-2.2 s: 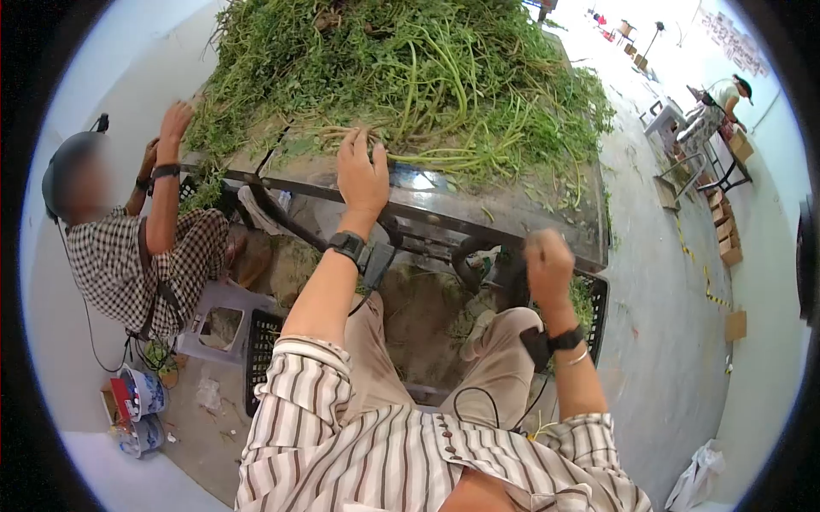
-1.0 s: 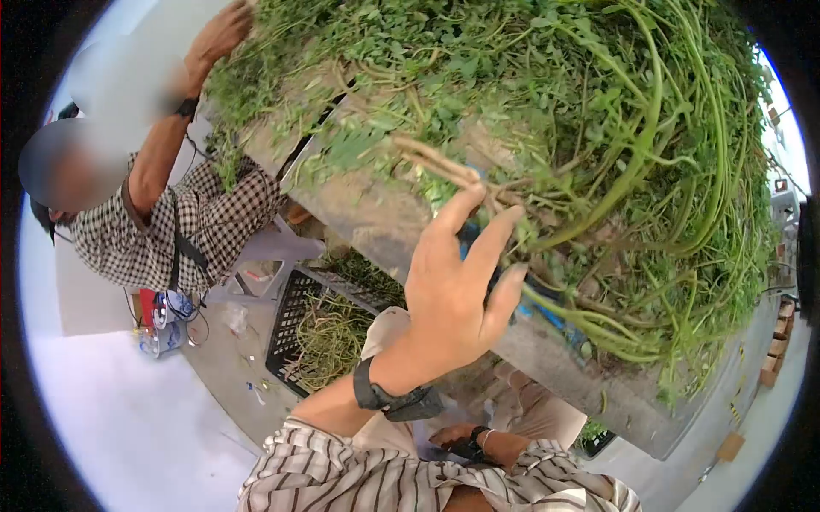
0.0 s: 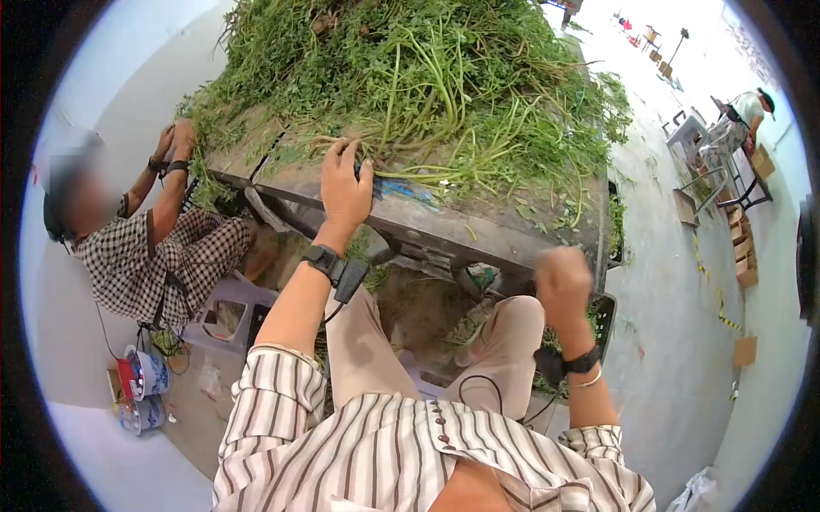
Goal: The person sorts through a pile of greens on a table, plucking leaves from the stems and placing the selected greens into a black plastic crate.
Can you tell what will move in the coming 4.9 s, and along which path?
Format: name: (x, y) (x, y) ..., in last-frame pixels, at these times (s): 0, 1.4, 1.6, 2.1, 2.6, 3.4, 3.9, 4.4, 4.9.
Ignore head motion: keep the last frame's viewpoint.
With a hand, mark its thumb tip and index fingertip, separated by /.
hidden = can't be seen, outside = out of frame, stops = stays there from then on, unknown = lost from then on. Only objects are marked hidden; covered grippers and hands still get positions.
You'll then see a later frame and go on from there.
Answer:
long branching green plant stems: (433, 113) (433, 113) (433, 113) (433, 113) (433, 113) (433, 113) (433, 113) (433, 113) (462, 93)
left hand: (365, 162)/(355, 142) (369, 158)/(357, 142) (369, 159)/(356, 142) (368, 156)/(352, 136) (365, 160)/(353, 138) (471, 146)/(450, 115) (442, 222)/(418, 187) (610, 256)/(632, 205) (429, 82)/(410, 59)
right hand: (544, 265)/(543, 262) (563, 234)/(569, 241) (563, 236)/(568, 242) (562, 236)/(568, 243) (563, 236)/(570, 243) (564, 235)/(570, 246) (561, 237)/(565, 245) (559, 246)/(562, 250) (565, 235)/(570, 240)

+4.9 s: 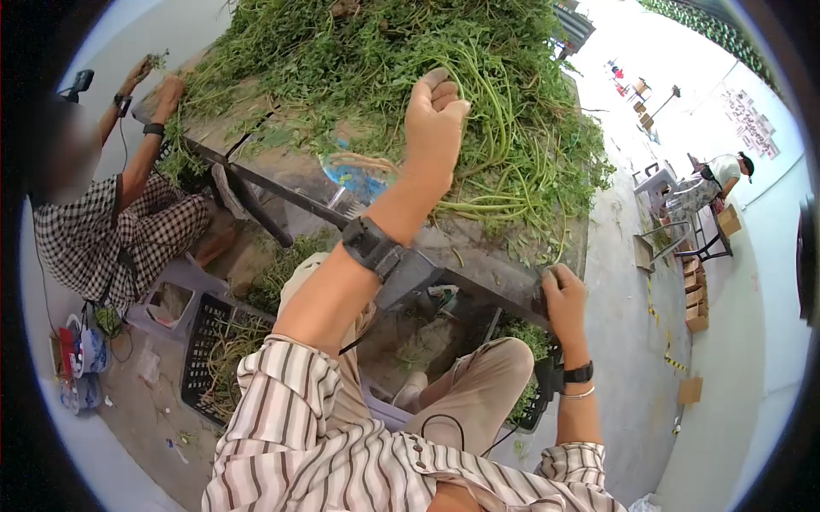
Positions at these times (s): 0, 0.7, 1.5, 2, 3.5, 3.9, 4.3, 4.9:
long branching green plant stems: (471, 115) (452, 100) (492, 119) (511, 124) (502, 113) (501, 123) (512, 123) (518, 125)
handful of plucked green leaves: hidden hidden hidden (560, 97) hidden hidden (558, 143) (555, 162)
left hand: (465, 102)/(446, 72) (443, 105)/(440, 98) (476, 97)/(488, 93) (526, 144)/(527, 139) (494, 107)/(497, 114) (515, 128)/(518, 121) (523, 137)/(531, 129) (532, 142)/(540, 140)
right hand: (549, 272)/(551, 277) (455, 84)/(446, 88) (501, 144)/(490, 146) (560, 144)/(554, 122) (517, 143)/(522, 147) (522, 171)/(525, 162) (562, 136)/(559, 118) (558, 139)/(554, 143)

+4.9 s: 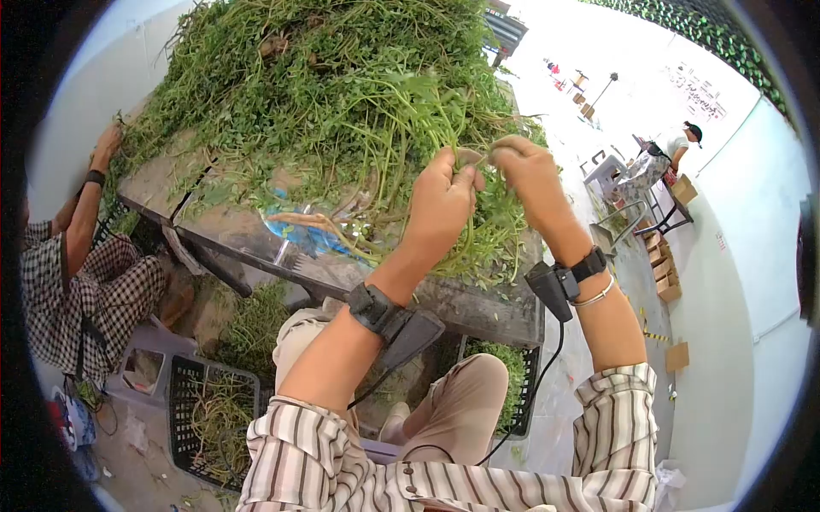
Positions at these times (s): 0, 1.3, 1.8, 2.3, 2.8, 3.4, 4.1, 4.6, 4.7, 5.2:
long branching green plant stems: (455, 147) (465, 169) (481, 170) (477, 173) (473, 191) (415, 193) (411, 173) (453, 192) (467, 189) (472, 189)
handful of plucked green leaves: (497, 182) (496, 201) (512, 219) (504, 223) (564, 180) (585, 342) hidden hidden hidden hidden
left hand: (470, 167)/(479, 163) (480, 174)/(486, 166) (496, 175)/(502, 172) (492, 177)/(495, 176) (480, 170)/(485, 169) (410, 135)/(414, 133) (389, 128)/(401, 129) (447, 143)/(424, 125) (474, 169)/(438, 137) (476, 195)/(464, 201)
right hand: (497, 158)/(494, 162) (503, 173)/(500, 167) (518, 179)/(507, 180) (511, 183)/(506, 181) (582, 155)/(572, 154) (599, 331)/(597, 326) (534, 233)/(524, 223) (474, 223)/(472, 215) (486, 214)/(486, 209) (490, 200)/(489, 198)

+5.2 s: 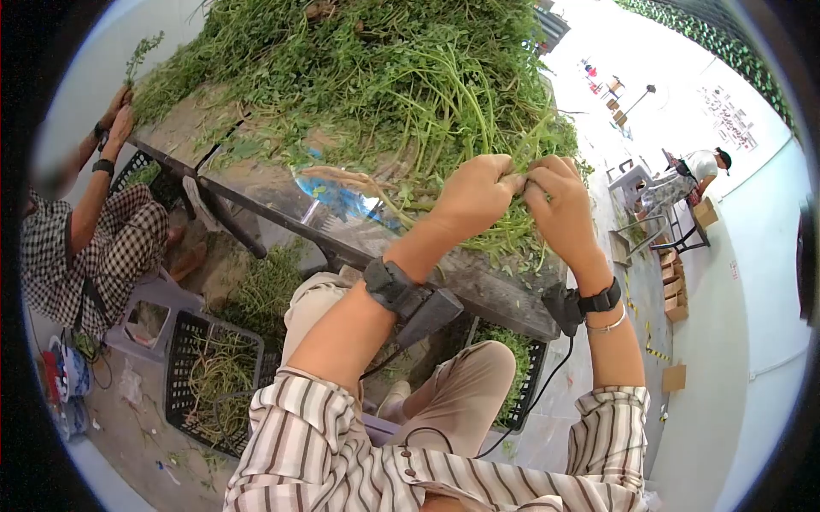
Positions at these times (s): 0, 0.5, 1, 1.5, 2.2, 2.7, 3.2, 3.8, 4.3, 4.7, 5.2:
long branching green plant stems: (516, 173) (490, 132) (463, 121) (491, 145) (476, 136) (413, 110) (395, 106) (448, 114) (469, 129) (453, 119) (434, 116)
left hand: (519, 180)/(506, 184) (502, 144)/(498, 155) (472, 119)/(466, 119) (490, 161)/(486, 155) (484, 142)/(475, 144) (419, 102)/(428, 106) (394, 99)/(406, 104) (453, 115)/(461, 115) (478, 135)/(477, 138) (453, 120)/(461, 128) (425, 112)/(439, 115)
right hand: (534, 186)/(533, 184) (518, 136)/(504, 128) (489, 139)/(484, 142) (506, 164)/(508, 155) (524, 115)/(517, 114) (445, 119)/(447, 120) (430, 118)/(428, 127) (488, 134)/(483, 120) (497, 143)/(500, 141) (535, 113)/(524, 110) (482, 139)/(478, 131)

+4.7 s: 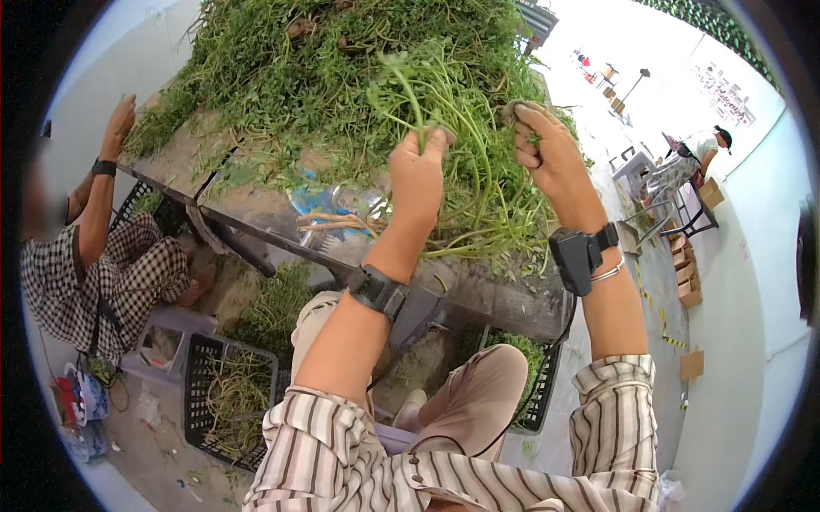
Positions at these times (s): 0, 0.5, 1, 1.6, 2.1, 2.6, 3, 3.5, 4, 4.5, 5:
long branching green plant stems: (438, 128) (419, 128) (423, 128) (441, 133) (464, 144) (465, 148) (474, 154) (472, 160) (477, 158) (463, 139) (464, 145)
handful of plucked green leaves: (528, 134) hidden hidden (540, 195) (524, 217) (500, 203) (568, 277) (614, 337) hidden hidden hidden
left hand: (438, 130)/(448, 137) (409, 124)/(424, 126) (415, 126)/(428, 129) (437, 129)/(446, 134) (474, 141)/(477, 141) (479, 142)/(483, 148) (477, 155)/(472, 170) (468, 143)/(467, 167) (478, 152)/(471, 173) (475, 147)/(466, 151) (460, 133)/(471, 132)
right hand: (521, 113)/(510, 112) (469, 146)/(465, 137) (469, 138)/(490, 147) (510, 148)/(502, 156) (496, 188)/(497, 188) (477, 167)/(469, 167) (507, 188)/(511, 184) (617, 323)/(617, 319) (603, 253)/(596, 245) (491, 130)/(479, 127) (471, 187)/(482, 186)

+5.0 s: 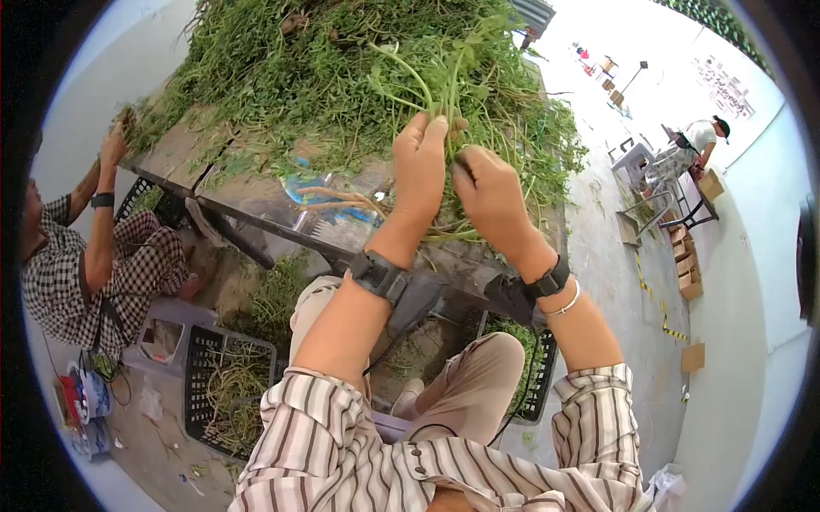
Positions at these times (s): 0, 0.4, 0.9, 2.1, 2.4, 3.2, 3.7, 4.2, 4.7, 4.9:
long branching green plant stems: (448, 128) (451, 126) (473, 122) (473, 124) (467, 125) (472, 126) (439, 129) (434, 135) (429, 124) (418, 117)
handful of plucked green leaves: hidden hidden (540, 56) (504, 107) (544, 109) (595, 213) (611, 263) hidden hidden hidden
left hand: (444, 116)/(456, 116) (448, 111)/(460, 134) (477, 128)/(470, 158) (476, 130)/(471, 156) (474, 128)/(472, 157) (474, 128)/(475, 149) (430, 113)/(444, 126) (424, 114)/(440, 126) (416, 112)/(437, 122) (407, 111)/(429, 120)
right hand: (456, 169)/(467, 168) (494, 148)/(490, 129) (511, 91)/(503, 77) (498, 107)/(496, 98) (530, 82)/(523, 77) (514, 117)/(511, 113) (629, 237)/(620, 236) (601, 269)/(599, 260) (494, 111)/(485, 101) (482, 114)/(474, 107)

